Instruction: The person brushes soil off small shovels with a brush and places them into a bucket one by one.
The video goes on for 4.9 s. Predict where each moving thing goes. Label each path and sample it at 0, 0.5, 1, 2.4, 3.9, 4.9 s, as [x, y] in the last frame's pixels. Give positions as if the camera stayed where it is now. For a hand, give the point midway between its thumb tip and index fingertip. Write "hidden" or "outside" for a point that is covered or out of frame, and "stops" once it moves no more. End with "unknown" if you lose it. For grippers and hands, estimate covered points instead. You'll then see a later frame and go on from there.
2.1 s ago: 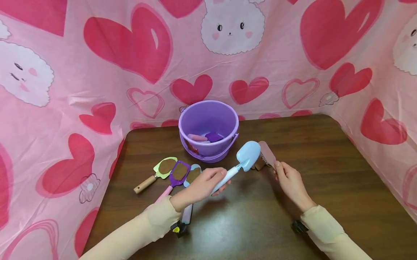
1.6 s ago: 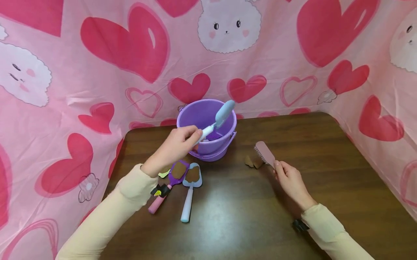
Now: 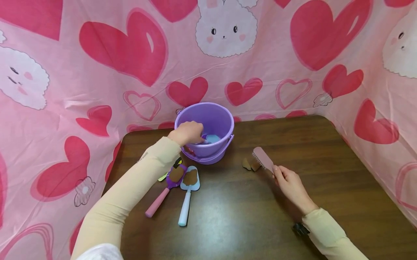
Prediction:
light blue toy shovel: [189, 192] [189, 192] [189, 192] [189, 191] [216, 182] [229, 173]
pink cleaning brush: [267, 162] [267, 162] [262, 162] [261, 166] [248, 172] [245, 171]
left hand: [201, 141] [202, 135] [187, 131] [187, 207] [207, 193] [222, 182]
right hand: [276, 174] [276, 174] [272, 173] [271, 176] [258, 182] [255, 180]

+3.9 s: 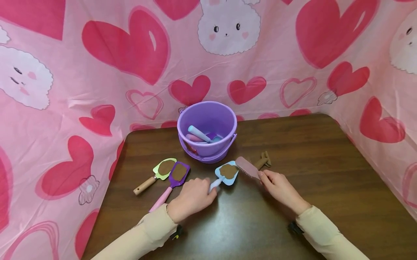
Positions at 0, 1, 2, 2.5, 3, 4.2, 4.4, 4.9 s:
light blue toy shovel: [219, 181] [232, 171] stops
left hand: [210, 191] [224, 181] stops

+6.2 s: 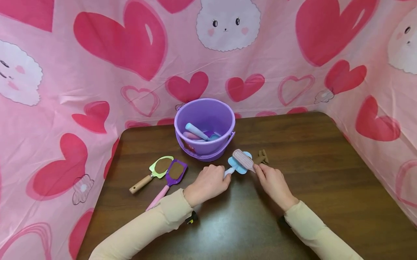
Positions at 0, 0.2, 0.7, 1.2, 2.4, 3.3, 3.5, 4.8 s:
pink cleaning brush: [247, 162] [248, 162] [250, 160] [251, 161] [257, 158] [245, 169] [246, 166] [261, 160]
right hand: [258, 173] [258, 173] [259, 172] [262, 172] [267, 169] [256, 179] [258, 176] [272, 172]

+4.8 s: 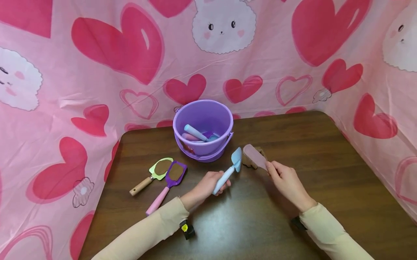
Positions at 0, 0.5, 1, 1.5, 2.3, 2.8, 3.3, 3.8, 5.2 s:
light blue toy shovel: [231, 170] [232, 174] [231, 173] [231, 172] [230, 171] [230, 170] [230, 170] [232, 172] [218, 154]
pink cleaning brush: [259, 160] [246, 167] [256, 160] [251, 163] [253, 161] [249, 167] [255, 163] [247, 168] [263, 158]
left hand: [226, 180] [226, 185] [223, 184] [223, 184] [222, 183] [223, 182] [222, 183] [225, 184] [205, 168]
right hand: [270, 172] [258, 179] [264, 171] [260, 173] [263, 173] [260, 178] [265, 175] [259, 179] [271, 169]

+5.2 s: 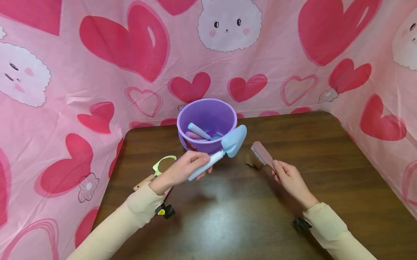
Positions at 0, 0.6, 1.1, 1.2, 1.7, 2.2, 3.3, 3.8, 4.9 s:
light blue toy shovel: [222, 153] [205, 126] [211, 136] [211, 137] [209, 139] [202, 138] stops
purple shovel with pink handle: [167, 193] [167, 193] [167, 193] [167, 193] [167, 193] [167, 193] [167, 193] [168, 184] [167, 184]
pink cleaning brush: [267, 157] [266, 161] [267, 163] [267, 163] [267, 162] [266, 162] [263, 162] [263, 163] [259, 165]
left hand: [209, 166] [193, 131] [205, 137] [205, 139] [203, 137] [199, 126] [174, 176] [167, 193] [165, 194]
right hand: [275, 169] [276, 174] [277, 175] [277, 175] [277, 175] [276, 175] [273, 174] [273, 175] [269, 177]

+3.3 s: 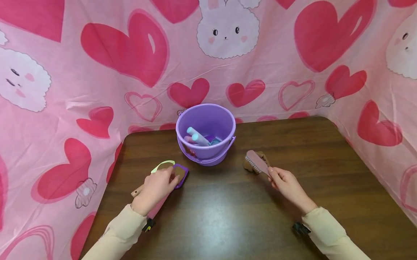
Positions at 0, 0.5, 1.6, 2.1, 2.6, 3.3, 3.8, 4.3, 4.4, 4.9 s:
purple shovel with pink handle: [177, 183] [170, 188] [170, 188] [195, 192] [216, 188] [227, 180] [228, 178] stops
pink cleaning brush: [261, 165] [261, 166] [258, 168] [256, 170] [254, 173] [242, 179] [245, 175] [242, 175] [242, 175] [248, 169]
left hand: [173, 180] [167, 196] [164, 198] [186, 201] [205, 197] [219, 187] [220, 184] stops
right hand: [271, 176] [271, 178] [268, 179] [267, 180] [264, 184] [253, 189] [257, 185] [254, 183] [254, 184] [260, 180]

